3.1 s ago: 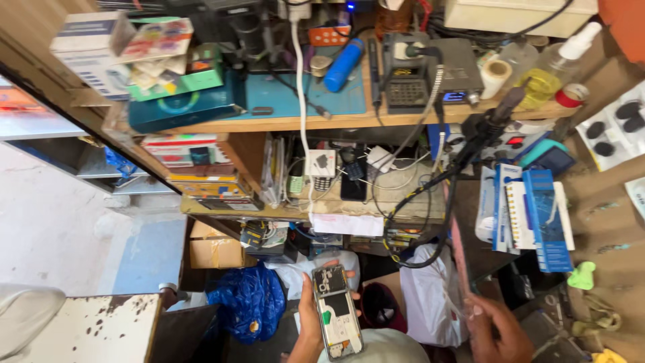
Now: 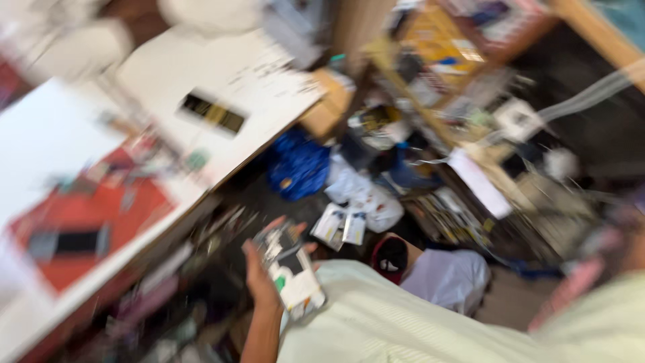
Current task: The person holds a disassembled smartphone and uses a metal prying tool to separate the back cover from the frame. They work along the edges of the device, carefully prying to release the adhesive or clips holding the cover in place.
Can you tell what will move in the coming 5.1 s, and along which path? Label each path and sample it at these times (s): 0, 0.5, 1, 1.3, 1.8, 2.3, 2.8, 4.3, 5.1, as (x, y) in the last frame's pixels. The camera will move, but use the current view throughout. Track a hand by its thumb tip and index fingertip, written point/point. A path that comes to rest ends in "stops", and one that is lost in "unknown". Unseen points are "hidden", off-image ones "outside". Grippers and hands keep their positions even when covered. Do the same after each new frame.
disassembled smartphone: (289, 270) (252, 250) (210, 243) (182, 253) (178, 256) (148, 260) (159, 258) (145, 257) (143, 265)
gray pen-shaped metal tool: hidden hidden hidden (257, 123) (208, 130) (190, 165) (174, 150) (183, 184) (153, 188)
left hand: (245, 244)/(282, 221) (205, 220)/(247, 199) (166, 217)/(210, 196) (129, 238)/(172, 207) (117, 264)/(152, 224) (81, 263)/(125, 222) (96, 256)/(138, 218) (87, 257)/(131, 220) (81, 275)/(118, 233)

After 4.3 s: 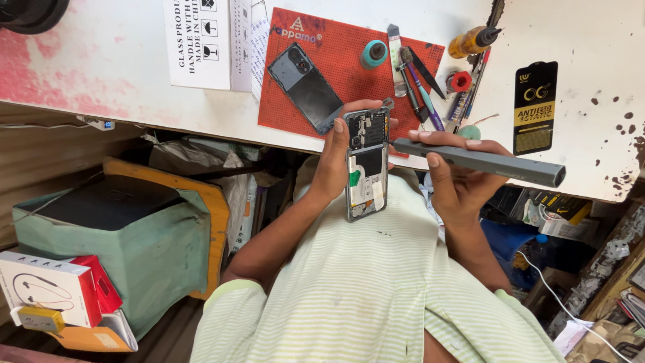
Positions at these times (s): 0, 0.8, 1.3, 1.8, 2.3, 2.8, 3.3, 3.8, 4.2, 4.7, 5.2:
disassembled smartphone: (366, 164) (348, 157) (318, 136) (311, 133) (321, 130) (320, 129) (317, 129) (319, 133) stops
gray pen-shaped metal tool: (476, 160) (452, 133) (387, 83) (381, 79) (378, 82) (374, 85) (372, 85) (371, 92) (373, 92) stops
left hand: (336, 120)/(377, 105) (305, 115)/(350, 96) (269, 102)/(308, 80) (260, 100)/(303, 79) (270, 97)/(314, 74) (271, 95)/(314, 74) (273, 98)/(309, 74) (274, 101)/(310, 78) (283, 103)/(311, 92) (283, 102)/(312, 92) (285, 105)/(327, 96)
right hand: (432, 153)/(468, 143) (414, 140)/(439, 119) (360, 99)/(376, 75) (351, 96)/(370, 70) (347, 97)/(367, 71) (345, 101)/(363, 73) (342, 101)/(360, 77) (343, 107)/(359, 82) (345, 107)/(361, 82) (346, 106)/(363, 81) (348, 105)/(366, 81)

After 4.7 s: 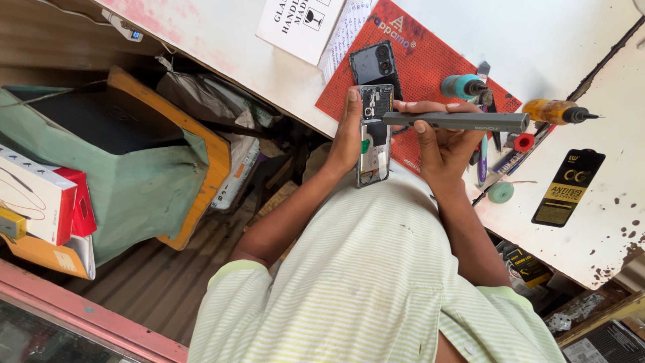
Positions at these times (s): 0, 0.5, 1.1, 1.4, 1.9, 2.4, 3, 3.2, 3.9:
disassembled smartphone: (374, 135) (375, 135) (361, 135) (365, 134) (377, 132) (379, 132) (351, 138) (357, 120) (380, 86)
gray pen-shaped metal tool: (455, 120) (456, 121) (475, 123) (403, 90) (420, 87) (412, 98) (417, 78) (467, 93) (469, 140)
left hand: (351, 91)/(378, 92) (351, 95)/(389, 100) (331, 95)/(379, 96) (348, 95)/(379, 88) (365, 91)/(395, 84) (373, 91)/(399, 82) (320, 111)/(367, 108) (324, 106)/(369, 95) (346, 72)/(397, 58)
right hand: (418, 122)/(448, 106) (421, 122)/(451, 107) (440, 124)/(474, 109) (386, 116)/(401, 94) (389, 115)/(411, 93) (388, 120)/(408, 98) (402, 101)/(417, 80) (439, 120)/(459, 91) (427, 140)/(452, 124)

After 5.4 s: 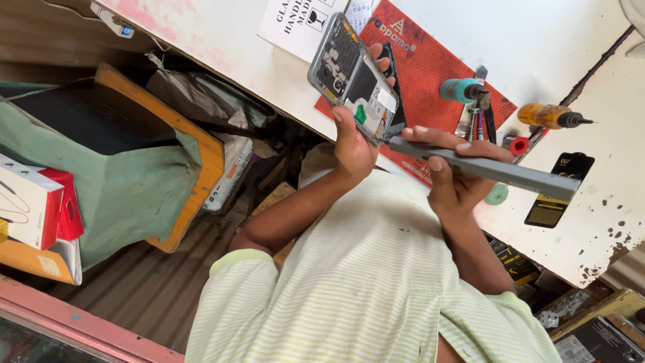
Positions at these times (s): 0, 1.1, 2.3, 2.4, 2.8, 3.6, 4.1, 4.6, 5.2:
disassembled smartphone: (355, 81) (369, 85) (374, 88) stops
gray pen-shaped metal tool: (482, 166) (504, 173) (518, 188) (519, 190) (516, 192) (494, 191) (488, 180) (485, 173) (495, 166)
left hand: (332, 113)/(360, 57) (338, 96)/(381, 62) (333, 89)/(389, 60) (333, 90)/(389, 63) (338, 98)/(392, 63) (344, 89)/(389, 64) (347, 82)/(391, 65) stops
right hand: (432, 156)/(462, 149) (453, 165)/(481, 150) (481, 179)/(511, 169) (479, 179)/(509, 171) (467, 178)/(496, 170) (446, 179)/(471, 165) (443, 170)/(465, 159) (442, 164)/(467, 154) (454, 157)/(479, 149)

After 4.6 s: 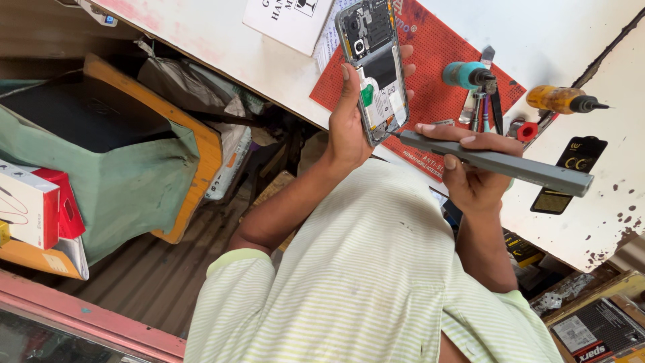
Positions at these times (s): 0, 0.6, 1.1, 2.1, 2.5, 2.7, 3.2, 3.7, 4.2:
gray pen-shaped metal tool: (492, 160) (502, 153) (503, 147) (495, 149) (497, 146) stops
right hand: (446, 152)/(472, 140) (459, 144)/(485, 135) (461, 139)/(485, 135) (451, 140)/(475, 132) (453, 138)/(477, 130) stops

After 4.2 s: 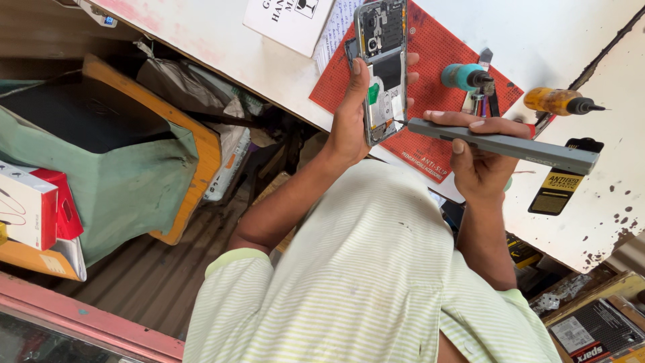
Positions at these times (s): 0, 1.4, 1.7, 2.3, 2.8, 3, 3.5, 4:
gray pen-shaped metal tool: (500, 144) (491, 150) (489, 151) (493, 151) (494, 150) (495, 150) (491, 146) (514, 151)
left hand: (351, 65)/(398, 44) (348, 60)/(396, 39) (345, 60)/(395, 40) (346, 60)/(396, 42) (347, 59)/(397, 41) (346, 59)/(395, 40) (345, 57)/(395, 40) (336, 57)/(391, 41)
right hand: (457, 137)/(480, 128) (449, 142)/(471, 134) (447, 142)/(470, 134) (450, 143)/(474, 135) (450, 144)/(475, 134) (451, 143)/(476, 134) (451, 139)/(474, 131) (475, 139)/(499, 137)

